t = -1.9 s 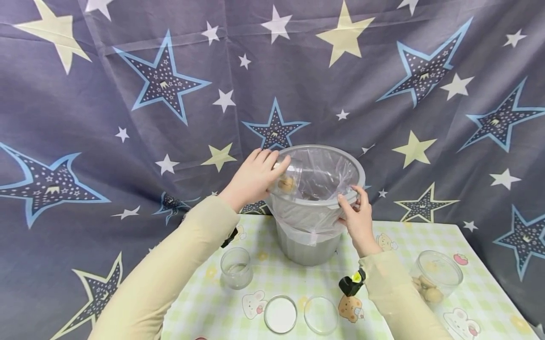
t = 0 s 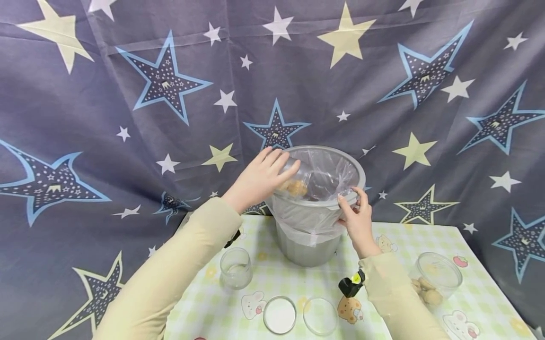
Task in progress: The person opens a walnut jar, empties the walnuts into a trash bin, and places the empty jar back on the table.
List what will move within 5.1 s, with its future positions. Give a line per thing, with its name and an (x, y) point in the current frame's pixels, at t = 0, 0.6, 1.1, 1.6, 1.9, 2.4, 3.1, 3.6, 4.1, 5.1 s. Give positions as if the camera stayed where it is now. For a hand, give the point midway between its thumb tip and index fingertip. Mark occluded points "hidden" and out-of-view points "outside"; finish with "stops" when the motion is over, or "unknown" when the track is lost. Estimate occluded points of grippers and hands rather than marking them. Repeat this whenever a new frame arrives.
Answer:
clear plastic jar: (290, 178) (288, 177) (292, 177) (294, 175) (291, 175) (274, 172) (264, 173) (257, 176) (254, 186) (269, 239)
left hand: (280, 169) (276, 167) (288, 166) (294, 170) (281, 165) (263, 169) (254, 173) (248, 178) (248, 187) (260, 238)
right hand: (339, 192) (338, 191) (338, 191) (338, 191) (338, 191) (338, 191) (338, 191) (338, 191) (347, 193) (363, 249)

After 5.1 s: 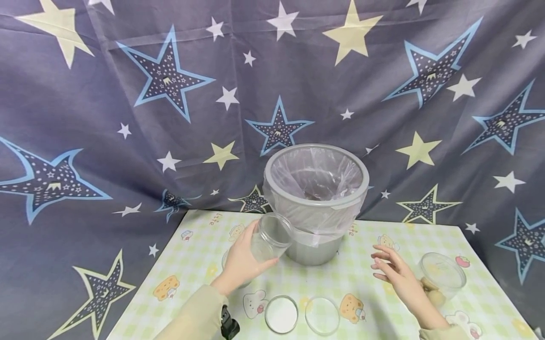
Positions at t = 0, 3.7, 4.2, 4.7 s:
clear plastic jar: (272, 238) (358, 274) stops
left hand: (262, 237) (345, 272) (343, 269) (337, 265)

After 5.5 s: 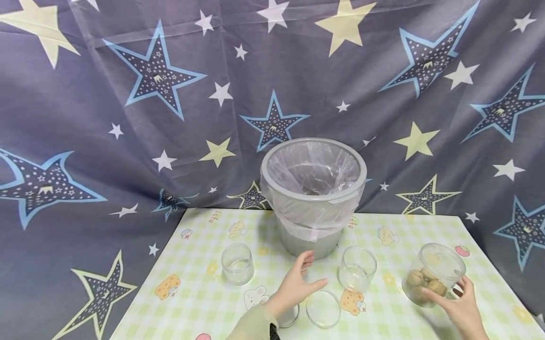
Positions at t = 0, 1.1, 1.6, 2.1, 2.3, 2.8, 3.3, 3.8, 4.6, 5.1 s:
clear plastic jar with walnuts: (433, 276) (430, 275) (436, 265) (428, 249) (414, 247) (371, 260) (333, 275) (324, 281) (318, 283) (318, 279)
clear plastic jar lid: (443, 261) (441, 263) (442, 251) (431, 234) (415, 231) (369, 244) (324, 261) (311, 266) (304, 273) (303, 269)
left hand: (312, 263) (283, 263) (285, 262) (285, 256) (285, 256) (289, 253) (303, 254) (315, 275) (311, 273) (306, 257)
right hand: (433, 276) (415, 270) (423, 264) (413, 249) (404, 248) (365, 263) (328, 277) (316, 281) (309, 286) (309, 277)

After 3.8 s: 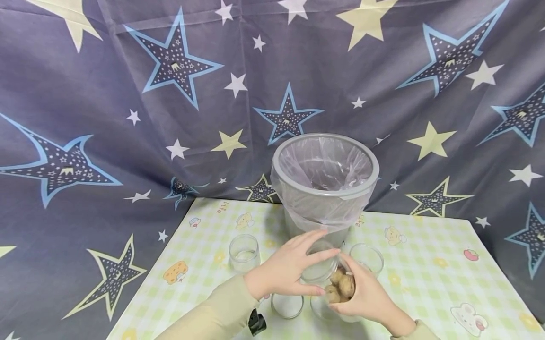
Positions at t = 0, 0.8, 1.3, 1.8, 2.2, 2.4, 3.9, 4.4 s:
clear plastic jar with walnuts: (333, 276) (327, 278) (326, 274) (329, 280) (326, 283) stops
clear plastic jar lid: (320, 261) (315, 266) (314, 262) (314, 268) (311, 271) (308, 272) (305, 277) (306, 278)
left hand: (325, 269) (321, 267) (316, 252) (316, 270) (307, 277) (308, 271) (305, 278) (305, 277)
right hand: (324, 275) (317, 280) (318, 271) (323, 278) (321, 281) (320, 282) stops

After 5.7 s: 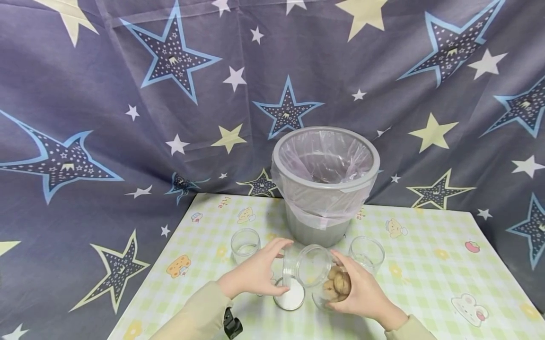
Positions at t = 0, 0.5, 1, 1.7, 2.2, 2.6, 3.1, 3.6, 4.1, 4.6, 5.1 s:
clear plastic jar with walnuts: (326, 276) (337, 269) (340, 266) (340, 268) (343, 268) (342, 269) (344, 269) (344, 270) (346, 270) (349, 269) (353, 269)
clear plastic jar lid: (285, 269) (262, 279) (254, 288) (252, 292) stops
left hand: (284, 263) (263, 273) (252, 281) (247, 285) (248, 290) (249, 290) (250, 291) (249, 278) (250, 261) (249, 238) (259, 201)
right hand: (321, 276) (334, 269) (336, 268) (337, 269) (339, 270) (338, 270) (340, 271) (340, 271) (342, 271) (344, 270) (348, 270)

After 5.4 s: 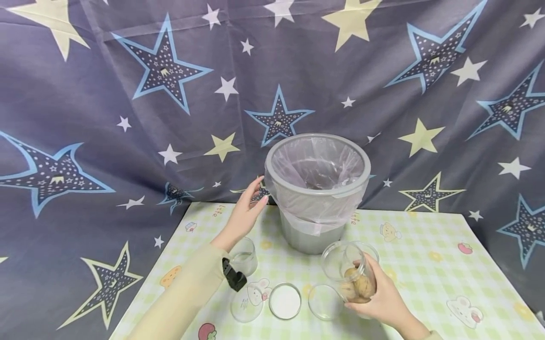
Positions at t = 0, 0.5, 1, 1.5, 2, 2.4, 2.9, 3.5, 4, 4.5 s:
clear plastic jar with walnuts: (349, 273) (346, 271) (344, 269) (357, 242) (369, 166) (356, 165) (348, 164) (351, 167) (349, 166) (345, 170)
left hand: (259, 186) (272, 176) stops
right hand: (343, 275) (339, 274) (338, 272) (350, 244) (362, 174) (353, 165) (348, 166) stops

